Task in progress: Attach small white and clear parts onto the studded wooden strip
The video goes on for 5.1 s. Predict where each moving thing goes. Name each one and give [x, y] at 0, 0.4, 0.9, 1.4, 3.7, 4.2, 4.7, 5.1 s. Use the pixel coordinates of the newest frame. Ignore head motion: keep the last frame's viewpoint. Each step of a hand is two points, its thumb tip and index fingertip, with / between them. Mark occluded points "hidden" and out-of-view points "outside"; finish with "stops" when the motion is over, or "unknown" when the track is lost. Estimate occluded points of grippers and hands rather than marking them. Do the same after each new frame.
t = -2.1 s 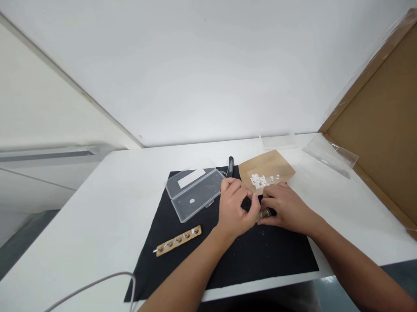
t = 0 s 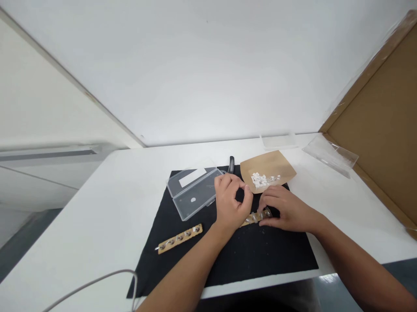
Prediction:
left hand: [246, 185]/[247, 192] [245, 185]/[246, 192] [245, 185]/[246, 192] [239, 185]/[240, 195] [247, 187]/[248, 189] [258, 197]/[267, 189] [251, 233]/[264, 221] [175, 261]/[168, 243]

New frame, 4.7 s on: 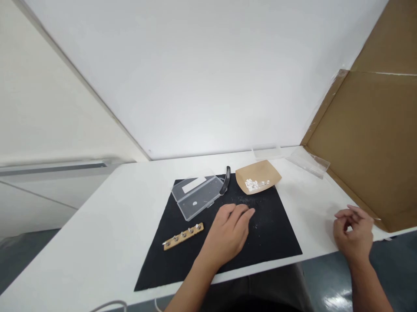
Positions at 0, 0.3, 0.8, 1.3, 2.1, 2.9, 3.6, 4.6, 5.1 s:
studded wooden strip: [184, 236] [184, 236] [184, 236] [184, 236] [193, 230] [245, 214] stops
small metal stud with white part: [199, 227] [199, 227] [199, 227] [199, 227] [209, 219] hidden hidden hidden hidden
left hand: [244, 221]/[254, 210] [183, 245]/[178, 232] [162, 255]/[151, 243] [168, 253]/[163, 244] [185, 243]/[181, 236] [245, 218]/[242, 214] [242, 214]/[241, 214] [242, 213]/[241, 218] [241, 212]/[242, 214]
right hand: [333, 218]/[338, 208] [319, 211]/[325, 198] [317, 212]/[319, 198] [316, 211]/[319, 197] [317, 211]/[323, 196] [256, 204]/[252, 202] [248, 215]/[248, 216] [249, 213]/[247, 211] [249, 214]/[247, 211]

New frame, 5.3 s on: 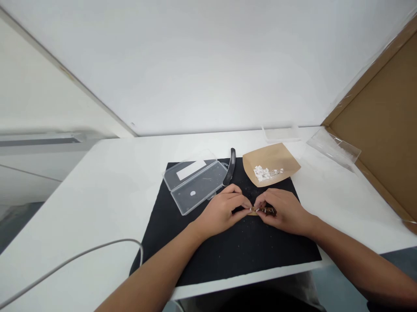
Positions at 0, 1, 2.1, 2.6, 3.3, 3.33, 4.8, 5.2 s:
right hand: [261, 210]/[258, 208] [259, 213]/[257, 209] [262, 212]/[257, 208] [264, 212]/[258, 207] [261, 212]/[258, 208] [262, 212]/[258, 207] [268, 212]/[266, 212] [270, 213]/[267, 208]

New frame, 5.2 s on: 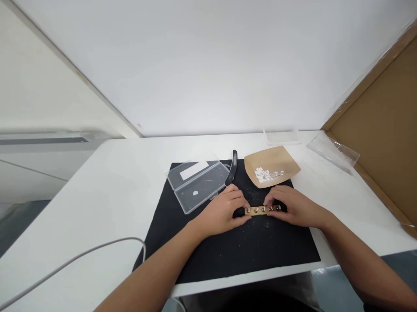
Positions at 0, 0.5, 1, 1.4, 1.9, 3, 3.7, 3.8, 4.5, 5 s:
small metal stud with white part: hidden [275, 205] [274, 205] [274, 204] [274, 205] [274, 205] [273, 202] [274, 200] [265, 207] [258, 213]
left hand: [250, 217]/[250, 212] [247, 218]/[251, 211] [252, 223]/[250, 209] [253, 238]/[248, 212] [240, 244]/[241, 220] [242, 242]/[241, 223] [242, 239]/[241, 222] [245, 232]/[241, 221] [256, 224]/[265, 222] [256, 223]/[260, 218]
right hand: [271, 214]/[268, 209] [274, 209]/[272, 204] [275, 207]/[274, 205] [274, 206]/[274, 205] [274, 207]/[276, 205] [274, 206]/[276, 206] [275, 202]/[275, 203] [275, 201]/[275, 202] [260, 220]/[261, 220] [261, 225]/[261, 220]

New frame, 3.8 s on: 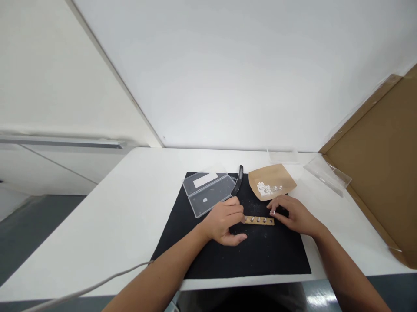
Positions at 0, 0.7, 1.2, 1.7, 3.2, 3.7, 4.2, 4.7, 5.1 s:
small metal stud with white part: [272, 212] [265, 217] [259, 221] [258, 221] [272, 209] [274, 207] [272, 208] stops
left hand: [247, 235]/[244, 226] [256, 230]/[264, 229] [256, 230]/[260, 225] [256, 226]/[257, 222] [270, 208]/[274, 206] [268, 207]/[273, 207] [270, 209]/[272, 208] [270, 209]/[270, 211] [270, 209]/[269, 212]
right hand: [274, 213]/[273, 214] [260, 228]/[260, 228] [260, 232]/[261, 227] [262, 222]/[261, 221] [271, 211]/[272, 213] [273, 211]/[275, 221] [276, 208]/[275, 220] [272, 213]/[277, 224] [271, 214]/[273, 221]

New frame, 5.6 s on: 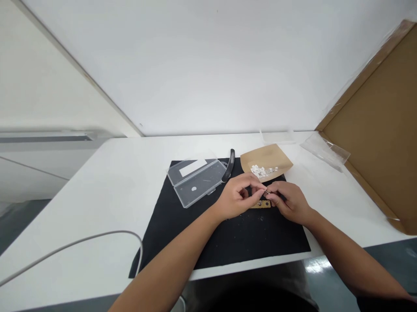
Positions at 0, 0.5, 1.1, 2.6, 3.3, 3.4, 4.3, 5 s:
left hand: [264, 192]/[266, 191] [265, 194]/[265, 195] [264, 190]/[265, 185] [264, 192]/[269, 189] [264, 194]/[259, 199] [264, 194]/[258, 199] [269, 197]/[266, 196] [267, 198]/[265, 197]
right hand: [266, 196]/[266, 200] [264, 199]/[266, 202] [266, 190]/[268, 198] [270, 188]/[271, 201] [263, 197]/[270, 205] [265, 196]/[271, 207] [269, 189]/[275, 206] [266, 194]/[271, 205]

